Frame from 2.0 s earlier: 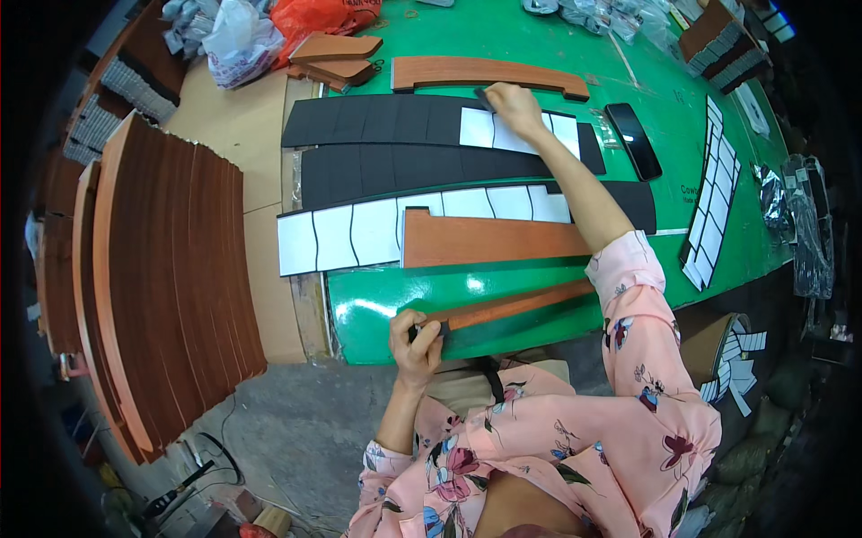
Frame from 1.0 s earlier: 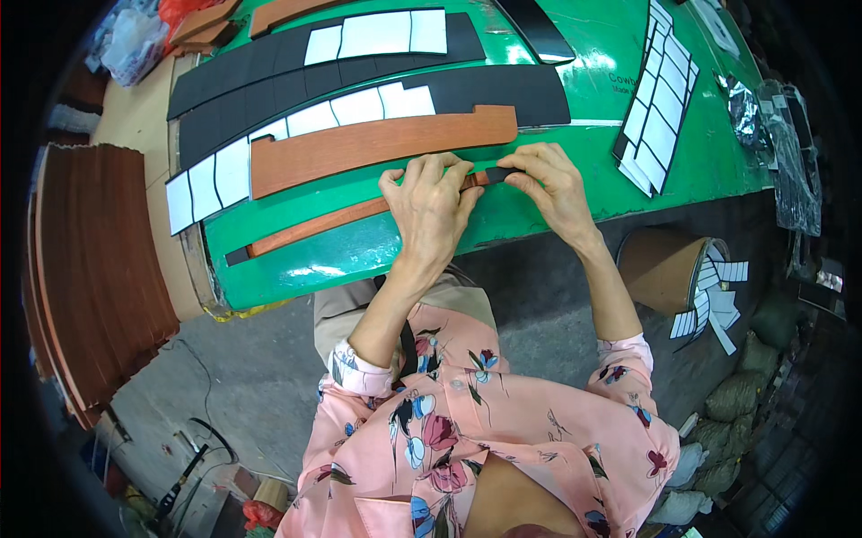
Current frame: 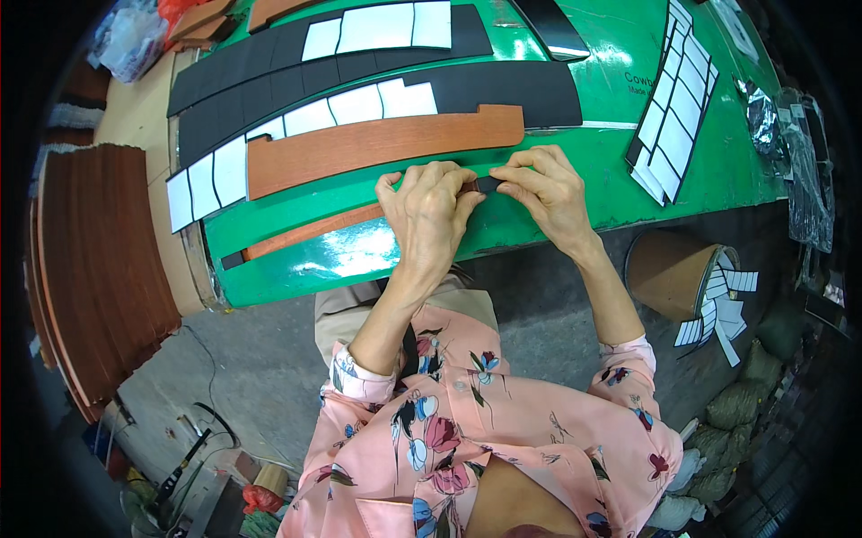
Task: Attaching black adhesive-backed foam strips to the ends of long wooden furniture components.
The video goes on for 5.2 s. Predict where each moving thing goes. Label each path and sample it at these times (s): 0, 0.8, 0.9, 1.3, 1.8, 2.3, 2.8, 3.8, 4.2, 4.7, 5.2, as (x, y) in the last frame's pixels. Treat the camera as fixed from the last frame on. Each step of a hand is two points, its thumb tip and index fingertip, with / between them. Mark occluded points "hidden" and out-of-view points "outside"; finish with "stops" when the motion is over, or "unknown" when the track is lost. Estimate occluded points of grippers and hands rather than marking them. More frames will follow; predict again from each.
long notched wooden board: (364, 214) (365, 212) (365, 212) (366, 213) (366, 214) (371, 212) (354, 219) (365, 139) stops
long notched wooden board: (40, 278) (40, 278) (40, 278) (40, 278) (40, 278) (40, 278) (40, 278) (40, 278) (40, 278) (41, 287) (280, 136)
right hand: (501, 191)/(499, 172) (502, 190)/(501, 173) (501, 190)/(500, 173) (501, 191)/(499, 173) (505, 186)/(503, 164) (507, 187)/(513, 163) (505, 180)/(503, 164) (536, 113)/(538, 99) (571, 112)/(566, 100) (463, 137)/(450, 128) (284, 221)/(287, 176)

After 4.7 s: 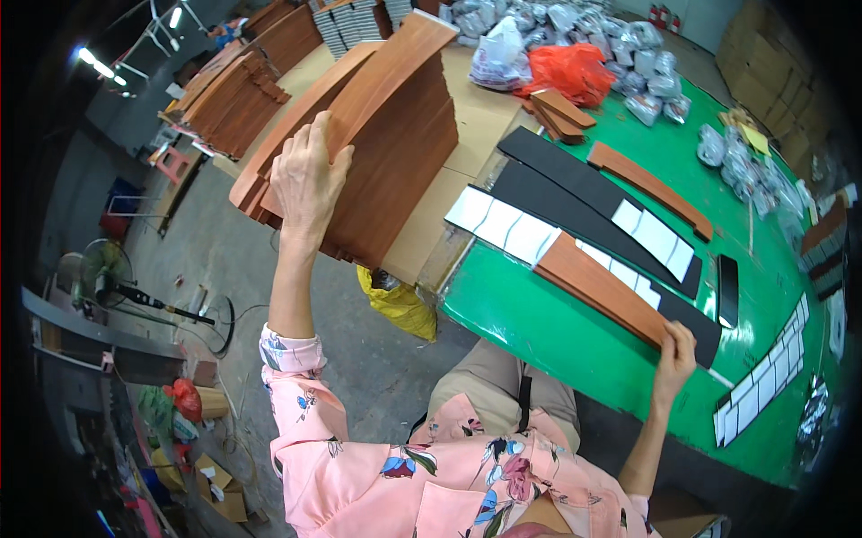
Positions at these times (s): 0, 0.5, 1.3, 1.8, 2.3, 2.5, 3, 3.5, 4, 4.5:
long notched wooden board: (364, 97) (620, 266) (603, 356) (606, 360) (610, 353) (617, 355) (622, 356) stops
small black foam strip: hidden hidden hidden (651, 285) (665, 288) (600, 320) (559, 325) stops
left hand: (346, 152)/(326, 115) (567, 358)/(563, 324) (534, 336)/(538, 319) (543, 344)/(543, 323) (550, 335)/(552, 315) stops
right hand: (668, 335)/(665, 327) (609, 310)/(602, 286) (648, 316)/(649, 311) (656, 293)/(657, 291) (670, 283)/(659, 283) (607, 320)/(597, 311) (559, 332)/(564, 318) (559, 330)/(564, 317) unknown

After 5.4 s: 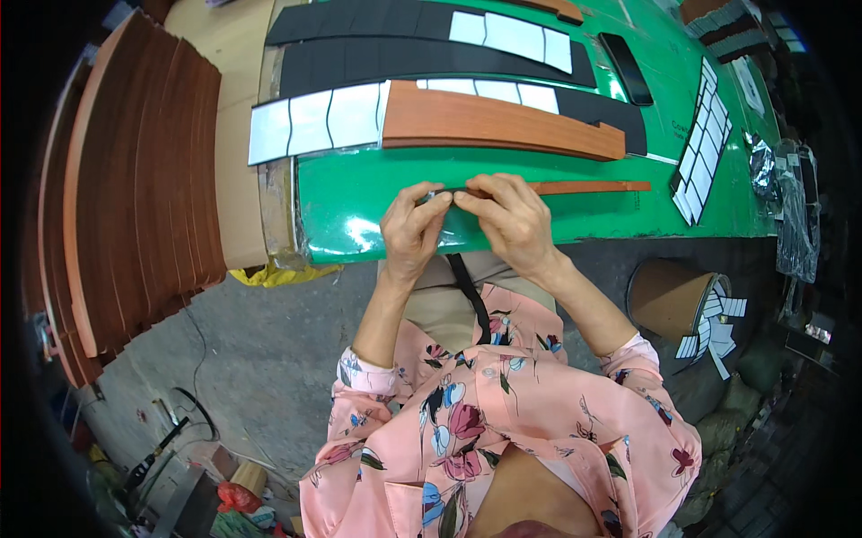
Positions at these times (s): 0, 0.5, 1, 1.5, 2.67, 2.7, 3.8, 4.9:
long notched wooden board: (550, 188) (539, 189) (504, 202) stops
small black foam strip: (451, 194) (442, 197) (376, 219) (402, 207) stops
small black foam strip: hidden hidden hidden hidden (458, 24) (457, 23) (615, 212) (619, 237)
left hand: (447, 205)/(445, 194) (430, 202)/(429, 192) (363, 223)/(367, 206) (414, 83)/(420, 66) (442, 71)/(437, 51) (441, 72)/(437, 51) (610, 218)/(609, 201) (597, 211)/(599, 191)
right hand: (477, 211)/(462, 196) (644, 182)/(644, 168) (632, 165)/(628, 156) (469, 30)/(469, 22) (461, 25)/(465, 22) (460, 24)/(464, 22) (620, 213)/(615, 209) (622, 253)/(615, 238)

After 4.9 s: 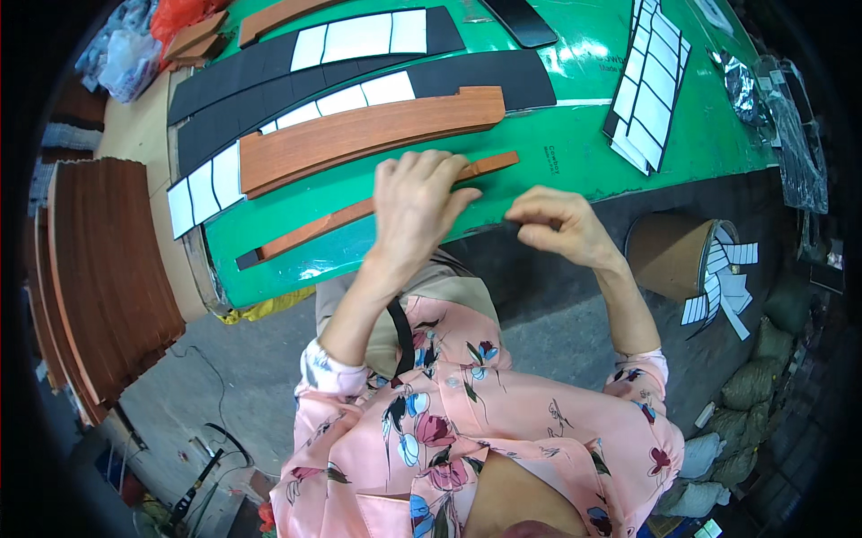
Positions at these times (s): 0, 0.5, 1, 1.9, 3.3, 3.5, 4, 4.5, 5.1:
small black foam strip: (248, 260) (227, 261) (227, 262) (227, 261) (227, 260) (227, 260) (227, 258) (225, 260) (236, 259)
small black foam strip: (513, 219) (477, 172) (466, 180) (471, 177) (471, 180) (472, 180) (473, 178) (482, 176) (485, 182)
left hand: (473, 196)/(467, 171) (457, 193)/(446, 173) (455, 194)/(446, 177) (458, 193)/(447, 175) (458, 197)/(453, 175) (458, 197)/(453, 174) (459, 193)/(452, 174) (462, 194)/(461, 174) (471, 195)/(471, 171)
right hand: (520, 238)/(508, 222) (492, 184)/(486, 165) (482, 187)/(474, 170) (486, 184)/(478, 164) (495, 184)/(493, 165) (495, 187)/(492, 167) (492, 186)/(489, 166) (491, 189)/(489, 163) (494, 188)/(487, 171)

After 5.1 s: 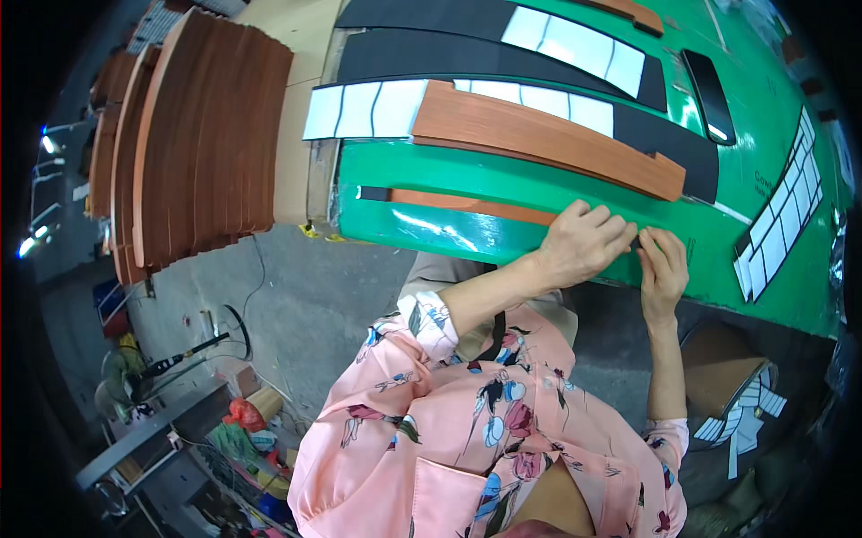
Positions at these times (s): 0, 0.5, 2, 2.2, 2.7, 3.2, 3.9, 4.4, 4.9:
long notched wooden board: (505, 211) (505, 203) (548, 144) (561, 125) stops
long notched wooden board: (146, 134) (146, 134) (146, 134) (146, 134) (134, 148) (252, 49) (490, 152) (533, 222) (542, 203)
small black foam strip: (374, 194) (366, 194) (406, 94) hidden hidden hidden hidden hidden hidden
small black foam strip: (636, 242) (636, 235) (687, 162) hidden hidden hidden hidden hidden hidden
left hand: (621, 247)/(633, 228) (606, 245)/(631, 223) (389, 105)/(385, 97) (426, 74)/(416, 56) (148, 187)/(124, 177) (248, 190)/(205, 163) (440, 276)/(421, 250) (418, 218)/(422, 193) (420, 201)/(408, 180)
right hand: (638, 249)/(642, 234) (639, 248)/(646, 223) (697, 182)/(696, 173) (699, 161)/(698, 155) (711, 165)/(709, 152) (599, 186)/(594, 160) (497, 214)/(514, 151) (543, 244)/(542, 209) (576, 227)/(589, 199)

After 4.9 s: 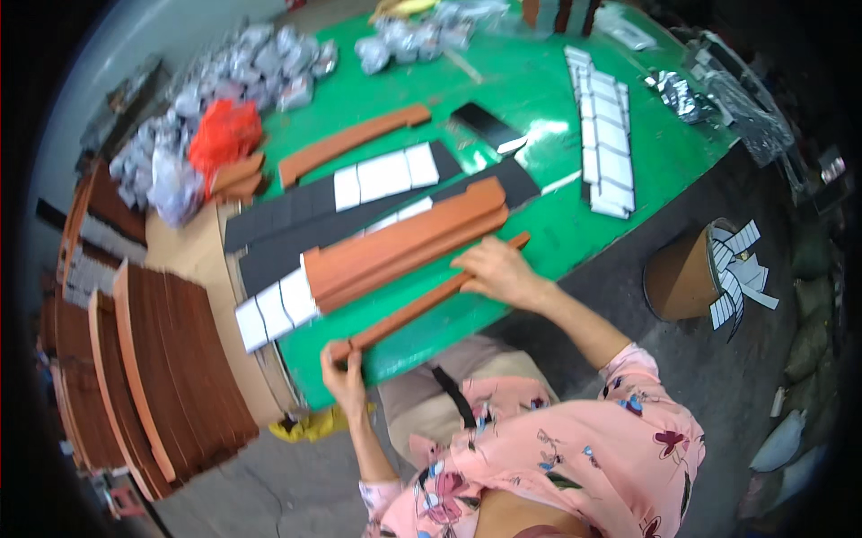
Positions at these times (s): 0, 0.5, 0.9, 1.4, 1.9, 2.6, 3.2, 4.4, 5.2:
long notched wooden board: (411, 262) (411, 262) (375, 278) (379, 282) (427, 261) (411, 275) (402, 284) hidden hidden
long notched wooden board: (407, 242) (407, 242) (407, 242) (409, 244) (414, 250) (397, 263) (385, 270) (383, 294) (363, 295)
long notched wooden board: (434, 297) (447, 291) (453, 287) (448, 289) (454, 285) (445, 293) stops
long notched wooden board: (415, 272) (415, 272) (379, 288) (386, 284) (438, 270) (423, 283) hidden hidden hidden
small black foam strip: hidden hidden hidden hidden hidden (298, 268) (289, 271) (287, 306) (272, 297)
black foam sheet with exposed white backing: (387, 222) (387, 222) (387, 222) (387, 222) (390, 238) (375, 245) (369, 250) (363, 244) (360, 244)
left hand: (355, 351)/(338, 341) (387, 339)/(369, 331) (391, 338)/(375, 329) (397, 335)/(377, 324) (390, 344)/(375, 333) (390, 344)/(375, 334) (346, 346)/(330, 319) (370, 324)/(378, 270) (353, 328)/(341, 287)
right hand: (465, 294)/(458, 270) (502, 215)/(497, 196) (384, 267)/(366, 230) (386, 283)/(362, 248) (490, 178)/(488, 174) (481, 213)/(496, 222) (505, 243)/(474, 200) (499, 210)/(479, 171) (437, 235)/(451, 218)

